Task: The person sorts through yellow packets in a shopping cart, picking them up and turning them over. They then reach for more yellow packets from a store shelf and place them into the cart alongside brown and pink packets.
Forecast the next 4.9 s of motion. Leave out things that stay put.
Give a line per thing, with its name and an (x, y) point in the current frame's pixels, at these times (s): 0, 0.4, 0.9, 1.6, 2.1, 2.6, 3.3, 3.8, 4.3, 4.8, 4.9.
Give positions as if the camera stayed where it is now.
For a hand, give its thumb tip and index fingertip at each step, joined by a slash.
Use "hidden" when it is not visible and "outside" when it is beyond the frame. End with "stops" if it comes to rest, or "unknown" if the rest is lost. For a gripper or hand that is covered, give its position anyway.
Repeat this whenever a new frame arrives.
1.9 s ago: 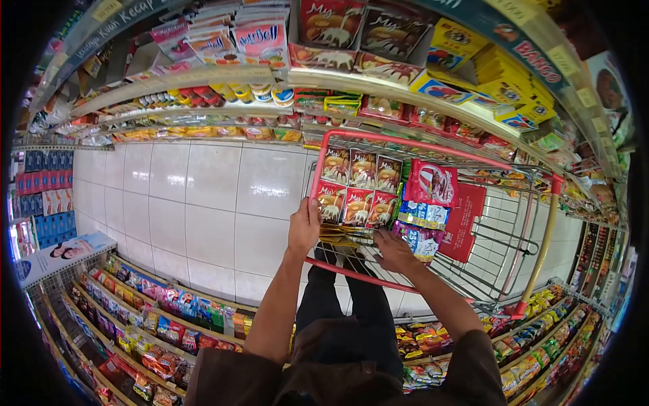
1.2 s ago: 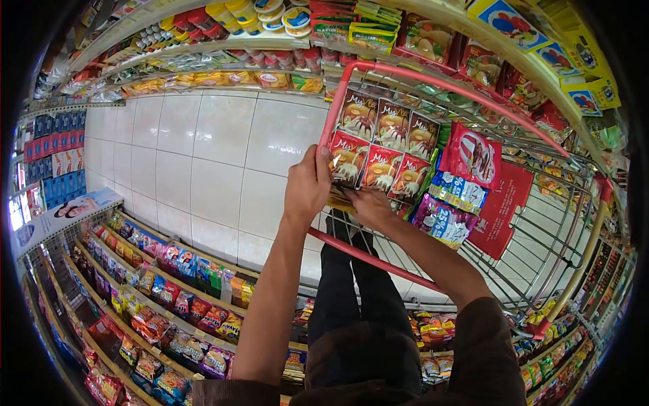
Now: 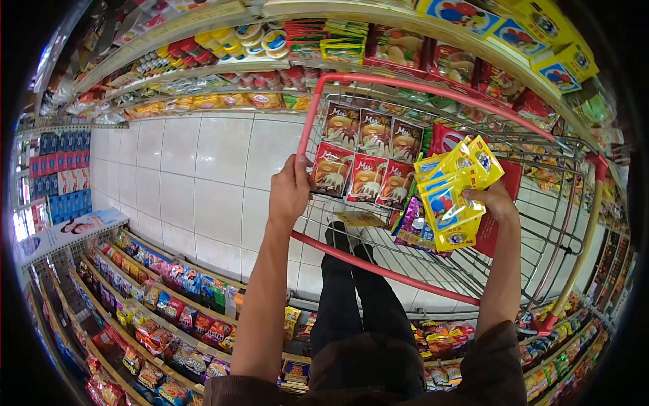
bunch of yellow packets: (453, 191) (456, 197) (468, 191) (474, 184) stops
yellow agar packet: (360, 218) (360, 218) (376, 224) (413, 194) (424, 173) (408, 150) (425, 162) (430, 156) stops
left hand: (303, 156)/(310, 169) (370, 217)/(366, 205) (371, 234)/(359, 224) (414, 181)/(418, 179) (424, 191)/(433, 170) (411, 131)/(423, 152) (424, 175)/(427, 169) (431, 167)/(430, 155) (434, 160)/(427, 147) (425, 147)/(428, 144) (427, 146)/(429, 143)
right hand: (465, 197)/(468, 171) (464, 197)/(463, 180) (480, 183)/(490, 177) (475, 181)/(481, 183) (454, 171)/(454, 165) (472, 202)/(489, 176) (468, 174)/(481, 167) (443, 179)/(440, 175) (449, 178)/(453, 180) (459, 176)/(462, 181) (459, 174)/(460, 179)

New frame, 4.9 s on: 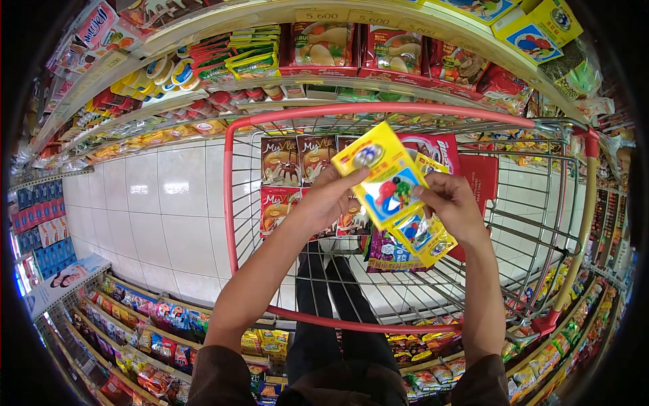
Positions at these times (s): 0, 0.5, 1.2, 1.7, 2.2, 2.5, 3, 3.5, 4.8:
yellow agar packet: (381, 176) (387, 172) (371, 165) (365, 176) (374, 178) (363, 171) (389, 163) (392, 174) (387, 168)
yellow agar packet: hidden hidden (421, 220) (438, 208) (421, 213) (409, 201) (377, 206) (379, 213) (373, 215)
left hand: (367, 167)/(372, 159) (387, 177)/(391, 160) (367, 181)/(362, 179) (366, 167)/(366, 153) (372, 166)/(359, 115) (358, 162)/(360, 128) (387, 173)/(386, 174) (362, 145)/(379, 165) (386, 187)/(375, 178)
right hand: (413, 196)/(415, 201) (425, 193)/(424, 191) (446, 213)/(450, 201) (469, 196)/(472, 191) (443, 192)/(437, 177) (434, 181)/(430, 162) (412, 182)/(415, 177) (405, 193)/(409, 179) (407, 198)/(406, 192)

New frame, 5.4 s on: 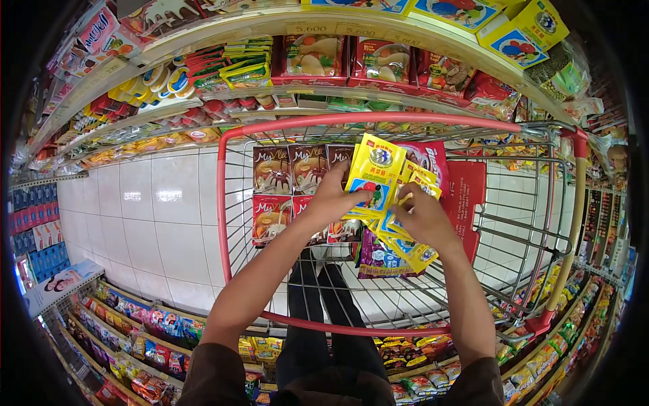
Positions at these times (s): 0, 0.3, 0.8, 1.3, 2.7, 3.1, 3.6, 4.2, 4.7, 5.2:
yellow agar packet: (373, 177) (371, 185) (380, 204) (351, 187) hidden hidden hidden hidden hidden hidden
yellow agar packet: hidden hidden (426, 185) (427, 185) (371, 215) (359, 197) (357, 202) (361, 206) (358, 206) (345, 200)
yellow agar packet: hidden hidden hidden hidden hidden hidden hidden (413, 198) (413, 198) (404, 208)
left hand: (370, 193)/(366, 171) (368, 200)/(370, 189) (351, 206)/(383, 198) (338, 180)/(374, 143) (361, 181)/(386, 189) (330, 154)/(379, 157) (325, 154)/(380, 165) (326, 162)/(360, 158) (342, 170)/(369, 156) (311, 152)/(369, 156)
right hand: (396, 212)/(402, 197) (422, 211)/(438, 184) (433, 207)/(441, 192) (461, 178)/(454, 167) (403, 200)/(407, 176) (378, 240)/(380, 211) (374, 238)/(367, 217) (383, 232)/(363, 196) (377, 240)/(359, 198) (414, 215)/(423, 180)

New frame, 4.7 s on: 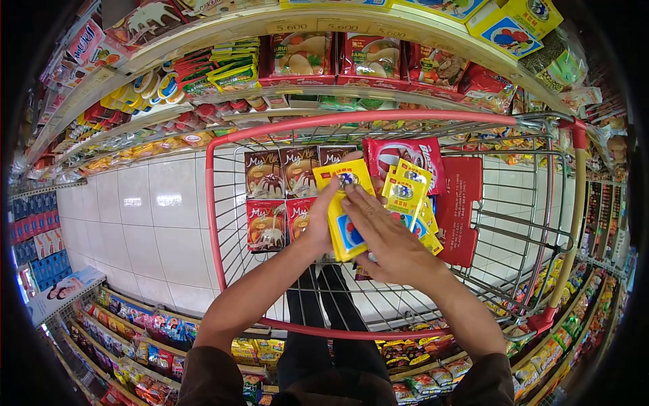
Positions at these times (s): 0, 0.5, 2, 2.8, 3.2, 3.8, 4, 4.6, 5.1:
yellow agar packet: (349, 208) (336, 202) hidden hidden hidden hidden hidden hidden hidden
yellow agar packet: (402, 200) (398, 208) (361, 231) (390, 216) (420, 210) (356, 216) (352, 215) (361, 210) (362, 205)
left hand: (330, 172)/(360, 155) (299, 154)/(359, 156) (328, 165)/(380, 170) (334, 166)/(384, 172) (337, 168)/(380, 173) (338, 172)/(380, 177) (338, 173)/(378, 184) (334, 174)/(365, 176) (335, 174)/(356, 175)
right hand: (370, 242)/(349, 200) (410, 214)/(418, 178) (379, 215)/(397, 166) (375, 272)/(395, 168) (456, 244)/(406, 199) (356, 261)/(367, 187) (361, 259)/(354, 223) (381, 233)/(375, 219) (388, 227)/(387, 210)

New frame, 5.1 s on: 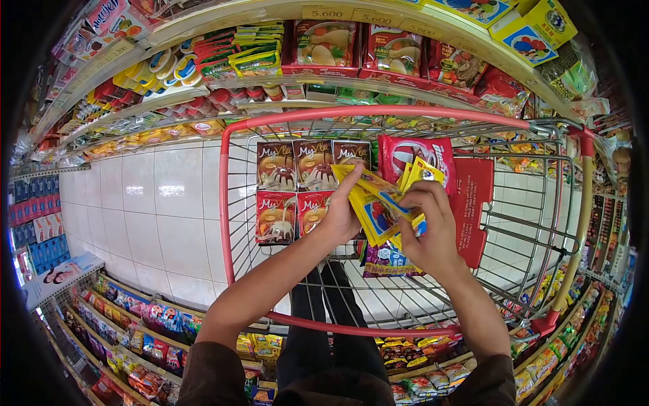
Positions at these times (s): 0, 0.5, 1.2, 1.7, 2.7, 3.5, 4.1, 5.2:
yellow agar packet: (383, 195) (372, 205) (361, 201) (361, 202) hidden hidden hidden hidden
yellow agar packet: hidden (424, 190) (421, 191) (425, 194) (380, 223) (374, 222) (397, 209) (382, 217)
left hand: (356, 163)/(375, 167) (350, 163)/(375, 159) (346, 160)/(379, 157) (347, 160)/(381, 155) (388, 190)/(400, 204) (381, 196)/(399, 200) (355, 166)/(388, 168) (380, 198)/(396, 203)
right hand: (406, 220)/(408, 202) (371, 256)/(379, 220) (425, 205)/(442, 165) (441, 187)/(451, 170) (370, 277)/(394, 171) (368, 265)/(383, 181) (376, 258)/(417, 157) (380, 258)/(387, 180)

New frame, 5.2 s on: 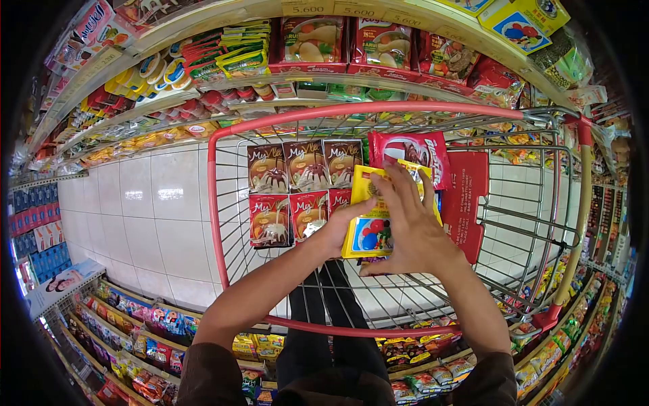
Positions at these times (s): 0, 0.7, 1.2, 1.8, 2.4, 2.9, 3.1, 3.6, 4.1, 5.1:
yellow agar packet: (372, 215) (357, 195) (350, 188) hidden hidden hidden hidden hidden hidden hidden
yellow agar packet: hidden (408, 190) (434, 172) (387, 213) (366, 210) (362, 206) (362, 207) (358, 201) (352, 199) hidden
yellow agar packet: hidden (417, 240) (417, 240) (417, 240) (417, 240) (414, 242) (414, 242) (424, 230) (435, 187) (363, 201)
left hand: (372, 195)/(389, 200) (345, 171)/(377, 167) (336, 162)/(370, 160) (364, 187)/(393, 196) (359, 181)/(388, 167) (350, 176)/(385, 172) (350, 176)/(382, 167) (344, 172)/(369, 159) (334, 164)/(360, 156) (326, 162)/(352, 148)
right hand: (374, 256)/(377, 176) (417, 196)/(427, 162) (461, 161)/(457, 153) (410, 189)/(405, 181) (420, 186)/(416, 165) (418, 235)/(409, 216) (417, 230)/(409, 216) (444, 211)/(432, 182) (462, 185)/(460, 157) (392, 220)/(387, 205)

